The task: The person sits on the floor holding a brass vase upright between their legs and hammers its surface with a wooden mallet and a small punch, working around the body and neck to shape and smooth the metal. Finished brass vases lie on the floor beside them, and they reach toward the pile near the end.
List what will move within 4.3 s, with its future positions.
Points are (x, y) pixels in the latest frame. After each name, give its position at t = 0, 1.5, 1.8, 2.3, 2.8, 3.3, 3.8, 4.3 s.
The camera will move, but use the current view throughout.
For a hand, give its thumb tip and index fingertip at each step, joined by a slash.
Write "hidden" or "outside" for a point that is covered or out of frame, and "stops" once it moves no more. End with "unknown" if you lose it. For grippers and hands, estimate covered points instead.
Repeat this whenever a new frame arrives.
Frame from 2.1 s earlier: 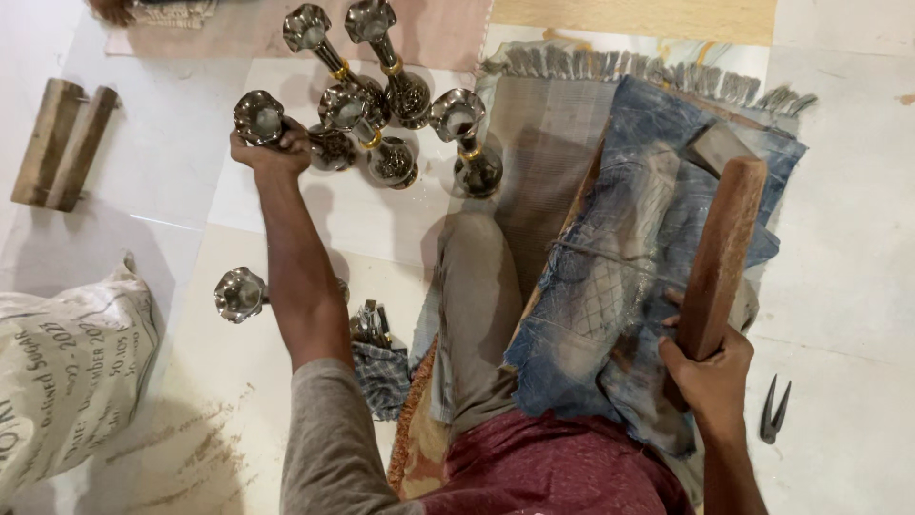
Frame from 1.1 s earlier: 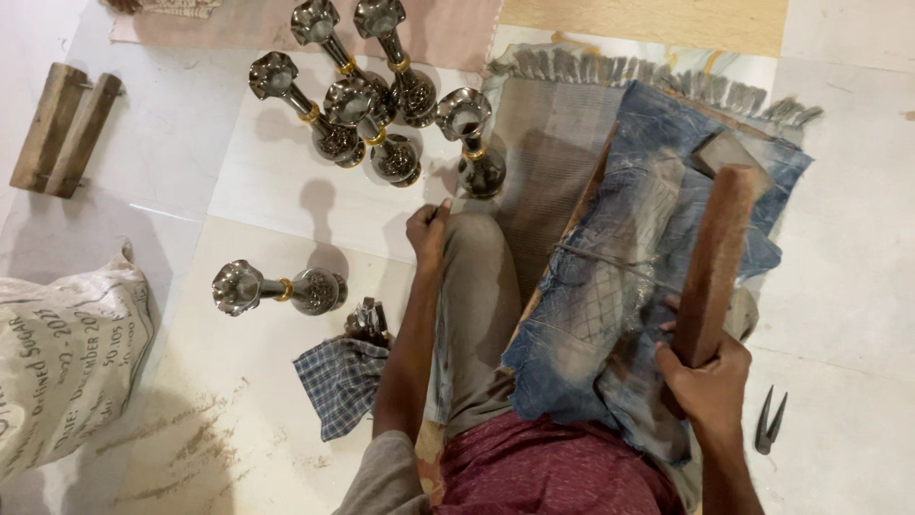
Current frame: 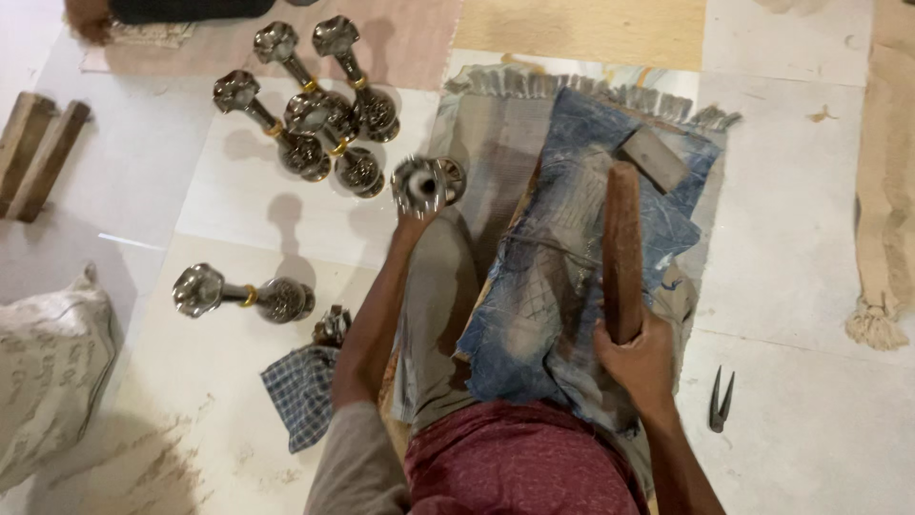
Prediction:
smooth shiny metal vase with gold ring: (430, 185) (596, 256) (600, 245) stops
long wooden mallet stick: (622, 265) (693, 268) (688, 324) (531, 388) (685, 248) (722, 331) (695, 366) (683, 366)
grey cord loop: (555, 249) (555, 249) (555, 249) (587, 381) (584, 265) stops
left hand: (462, 178)/(450, 165) (528, 361)/(557, 362) (526, 359)/(561, 348) (535, 358)/(555, 345) (534, 250)/(532, 247) (485, 288)/(480, 288) (488, 310)/(477, 327) (477, 320)/(478, 339)
right hand: (599, 321)/(607, 296) (628, 310)/(636, 289) (615, 367)/(618, 354) (550, 448)/(551, 423) (624, 315)/(628, 302) (637, 379)/(648, 359) (628, 378)/(635, 368) (620, 377)/(622, 371)

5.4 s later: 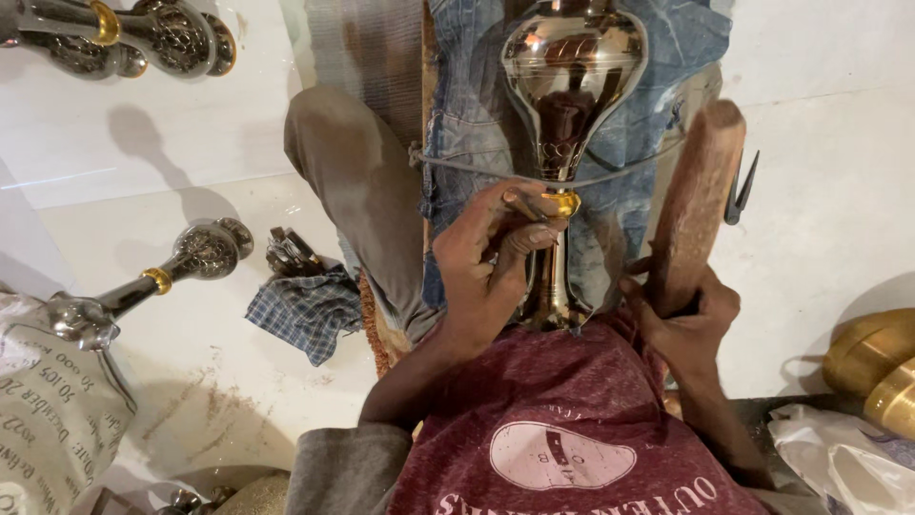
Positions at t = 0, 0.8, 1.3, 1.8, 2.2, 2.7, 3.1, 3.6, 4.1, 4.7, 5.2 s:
smooth shiny metal vase with gold ring: (565, 143) (573, 160) (570, 152) (572, 142) (562, 150) (564, 150) (564, 142) (563, 151) (566, 144) (568, 137) (562, 146)
long wooden mallet stick: (692, 222) (656, 166) (685, 136) (677, 248) (752, 295) (687, 221) (671, 196) (572, 181) (570, 188) (632, 199) (761, 274)
small metal punch: (526, 209) (566, 231) (574, 231) (569, 229) (565, 228) (559, 225) (556, 235) (521, 247) (522, 251) (557, 244) (549, 240)
left hand: (542, 222)/(534, 185) (541, 254)/(573, 193) (549, 262)/(577, 200) (572, 254)/(610, 230) (564, 246)/(635, 240) (534, 230)/(569, 197) (532, 240)/(567, 203) (523, 255)/(535, 245) (515, 260)/(532, 238) (535, 273)/(560, 225) (540, 268)/(590, 257)
right hand: (632, 281)/(646, 273) (724, 248)/(744, 169) (777, 246)/(750, 175) (752, 298)/(774, 230) (734, 328)/(798, 293) (686, 300)/(724, 241) (780, 271)/(751, 173) (743, 227)/(631, 167) (740, 227)/(627, 163) (752, 254)/(688, 189) (754, 335)/(785, 265)

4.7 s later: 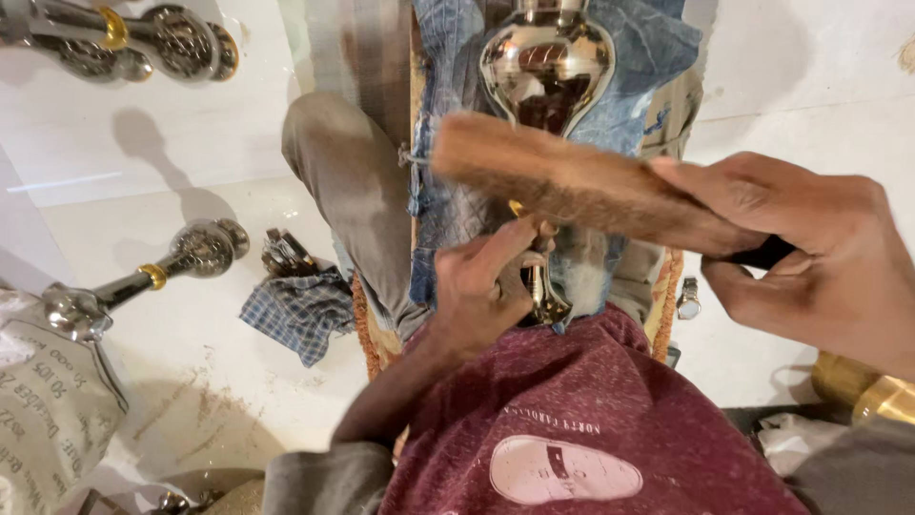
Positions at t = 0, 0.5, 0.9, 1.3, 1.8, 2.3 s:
smooth shiny metal vase with gold ring: (543, 136) (539, 145) (532, 153) (530, 157) (532, 146) (535, 139)
long wooden mallet stick: (600, 193) (728, 269) (688, 254) (649, 178) (543, 204) (481, 181)
small metal punch: (535, 239) (526, 234) (518, 229) (518, 232) (494, 248) (487, 244)
left hand: (515, 267)/(537, 220) (519, 262)/(567, 252) (502, 238)/(523, 205) (494, 261)/(521, 209) (490, 254)/(502, 232) (490, 253)/(495, 237)
right hand: (714, 246)/(648, 181) (723, 329)/(748, 258) (684, 331)/(715, 266) (704, 288)/(695, 188) (674, 227)/(570, 157) (678, 227)/(546, 172)

